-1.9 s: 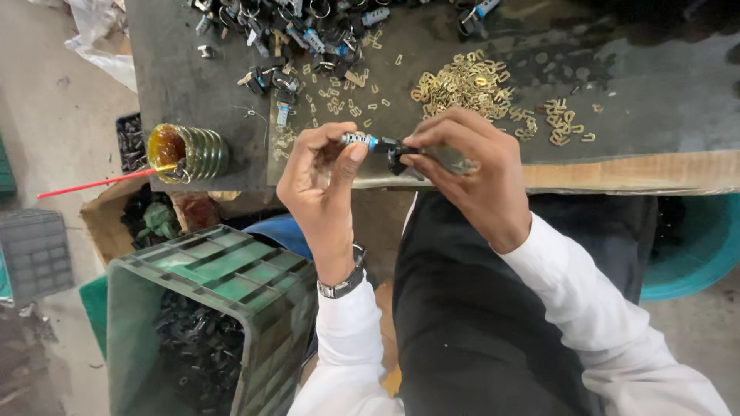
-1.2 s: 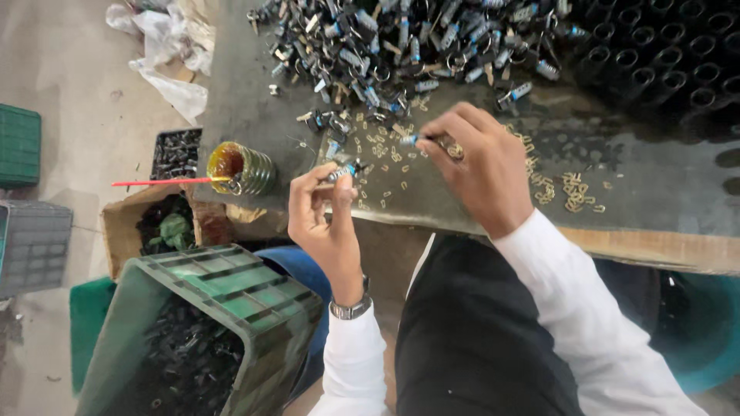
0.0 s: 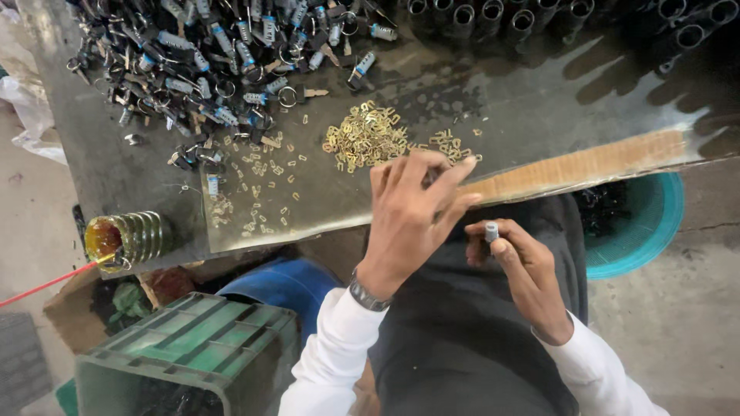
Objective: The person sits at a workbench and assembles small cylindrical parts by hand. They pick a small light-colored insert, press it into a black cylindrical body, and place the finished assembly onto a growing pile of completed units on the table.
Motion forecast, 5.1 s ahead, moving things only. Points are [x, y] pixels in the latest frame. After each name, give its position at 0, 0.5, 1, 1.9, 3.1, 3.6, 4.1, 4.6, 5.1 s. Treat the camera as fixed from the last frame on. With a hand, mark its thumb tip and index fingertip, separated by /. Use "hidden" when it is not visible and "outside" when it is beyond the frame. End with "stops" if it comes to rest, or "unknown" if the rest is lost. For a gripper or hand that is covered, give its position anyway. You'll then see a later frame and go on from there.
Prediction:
grey lock cylinder with key: [491, 232] [528, 205] [487, 214] [502, 195] [466, 212] [463, 217] [466, 215] [484, 238] [500, 260]
left hand: [474, 202]/[469, 161] [475, 202]/[473, 196] [451, 211]/[444, 201] [444, 198]/[444, 187] [435, 217]/[433, 209] [445, 218]/[442, 214] [449, 214]/[444, 209] [455, 255]/[453, 244] [486, 269]/[485, 262]
right hand: [497, 239]/[473, 235] [535, 211]/[514, 205] [486, 211]/[475, 204] [505, 205]/[490, 190] [470, 227]/[465, 221] [477, 225]/[471, 220] [477, 222]/[470, 219] [494, 251]/[486, 247] [505, 268]/[497, 266]

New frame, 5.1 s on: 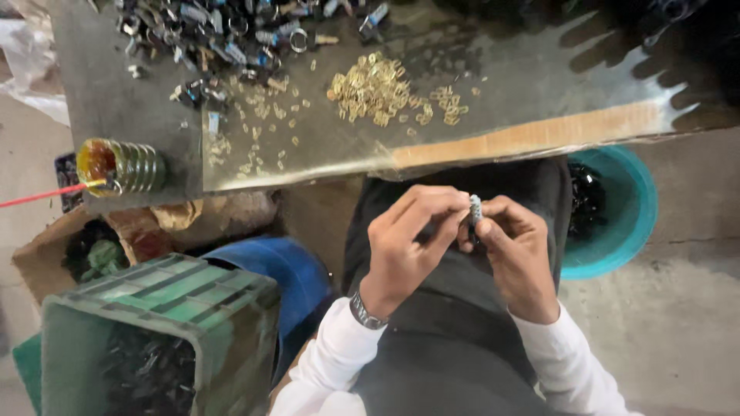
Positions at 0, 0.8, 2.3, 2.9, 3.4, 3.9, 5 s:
grey lock cylinder with key: [475, 209] [470, 214] [461, 134] [478, 150] hidden hidden hidden
grey lock cylinder with key: [376, 16] [376, 16] [376, 16] [376, 16] [376, 16] [376, 16] [491, 151]
black tubular lock body: hidden hidden [527, 136] [513, 154] [555, 207] [583, 174] hidden
left hand: [461, 212]/[460, 202] [477, 215]/[473, 202] [444, 140]/[443, 130] [451, 152]/[450, 143] [510, 222]/[540, 190] [331, 41]/[332, 28] [437, 97]/[426, 66]
right hand: [479, 222]/[473, 222] [583, 133]/[592, 115] [538, 142]/[525, 132] [523, 134]/[512, 148] [563, 200]/[560, 216] [587, 183]/[579, 176] [459, 134]/[457, 141]

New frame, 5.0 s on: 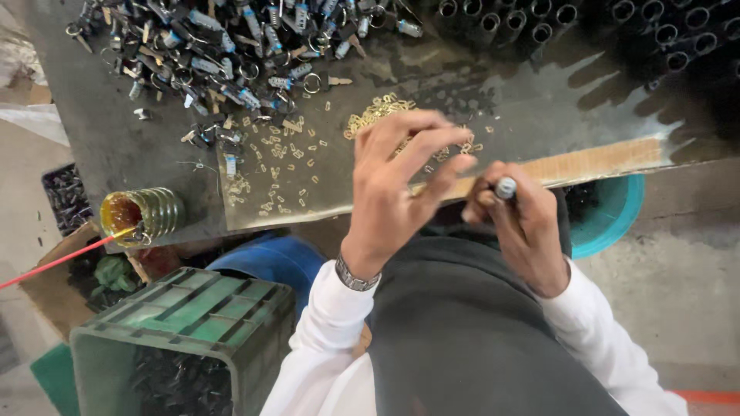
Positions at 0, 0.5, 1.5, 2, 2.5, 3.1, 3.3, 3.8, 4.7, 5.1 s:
grey lock cylinder with key: [505, 187] [500, 200] [474, 199] [471, 199] [471, 203] [475, 227] [441, 200] [446, 209] [489, 207] [496, 232]
black tubular lock body: [540, 36] [540, 36] [540, 36] [540, 36] [540, 36] [540, 36] [540, 36] [542, 36] [521, 212] [515, 233]
left hand: [468, 167]/[459, 144] [417, 208]/[417, 197] [455, 204]/[456, 192] [453, 202]/[453, 189] [457, 205]/[454, 196] [471, 230]/[477, 212] [451, 207]/[442, 194] [455, 215]/[444, 204] [466, 216]/[461, 205] [477, 232]/[479, 234]
right hand: [480, 182]/[479, 188] [503, 212]/[482, 205] [485, 208]/[478, 203] [483, 211]/[478, 205] [479, 215]/[478, 210] [479, 241]/[488, 228] [547, 121]/[563, 114] [528, 55]/[555, 34] [544, 210]/[540, 201] [517, 204]/[520, 217]

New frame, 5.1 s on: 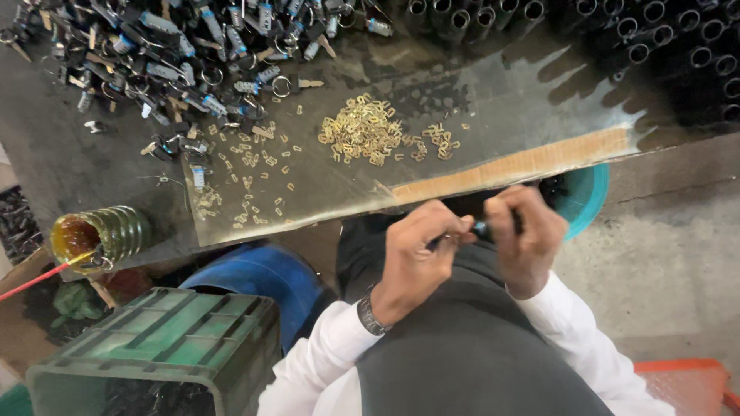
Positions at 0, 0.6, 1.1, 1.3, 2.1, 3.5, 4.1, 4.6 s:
grey lock cylinder with key: [312, 50] [312, 50] [317, 56] [294, 70] [481, 225] [474, 195] stops
black tubular lock body: [497, 228] [572, 225] hidden hidden hidden hidden hidden hidden
left hand: [460, 229]/[462, 231] [376, 165]/[378, 158] [318, 59]/[307, 55] [296, 73]/[283, 74] [418, 178]/[415, 157] [447, 207]/[448, 197] [457, 198]/[455, 190] [457, 205]/[455, 197]
right hand: [496, 198]/[500, 211] [593, 212]/[583, 214] [518, 212]/[508, 208] [485, 218]/[478, 210] [478, 231]/[466, 234] [491, 197]/[469, 195] [485, 208]/[474, 203] [477, 213]/[472, 210]

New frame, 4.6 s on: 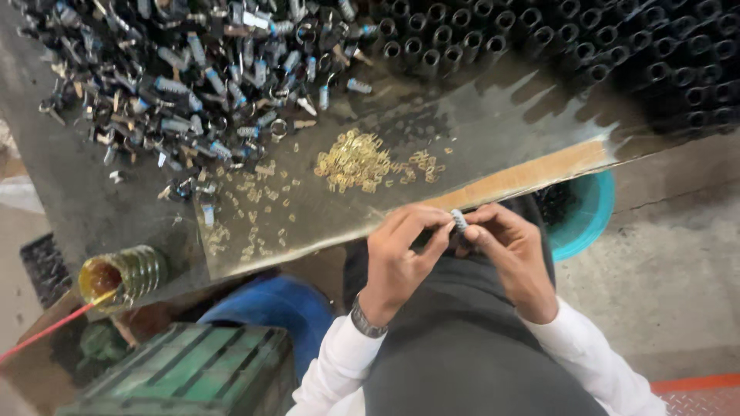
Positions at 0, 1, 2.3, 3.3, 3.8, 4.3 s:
black tubular lock body: hidden hidden [548, 215] [512, 258] hidden hidden
left hand: [445, 226]/[441, 218] [442, 232]/[448, 221] [444, 231]/[442, 220] [492, 278]/[511, 265] [366, 191]/[366, 183] [323, 84]/[311, 83]
right hand: [468, 232]/[464, 229] [459, 238]/[455, 228] [568, 218]/[551, 202] [514, 234]/[510, 261] [621, 221]/[611, 214] [488, 225]/[478, 221]

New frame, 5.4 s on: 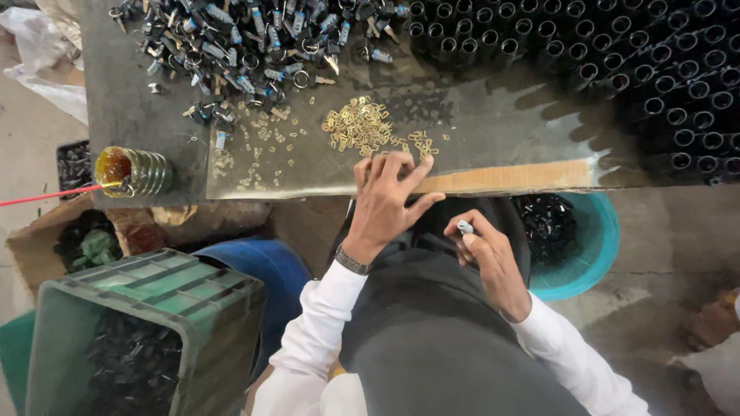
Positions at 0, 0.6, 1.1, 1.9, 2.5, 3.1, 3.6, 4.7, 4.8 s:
grey lock cylinder with key: [465, 228] [449, 206] [429, 219] [424, 205] [429, 204] [423, 211] [403, 244] [383, 188] [389, 189]
black tubular lock body: hidden hidden hidden hidden hidden hidden hidden [493, 171] [492, 188]
left hand: [440, 198]/[429, 162] [414, 198]/[401, 160] [389, 204]/[378, 172] [385, 205]/[386, 196] [409, 202]/[409, 194] [405, 208]/[403, 197] [391, 240]/[397, 227] [365, 192]/[390, 179] [372, 198]/[395, 181]
right hand: [470, 238]/[451, 237] [451, 212]/[434, 208] [431, 226]/[419, 211] [427, 213]/[421, 206] [439, 218]/[432, 214] [431, 226]/[435, 222] [421, 260]/[425, 252] [505, 165]/[489, 158] [509, 172]/[484, 175]

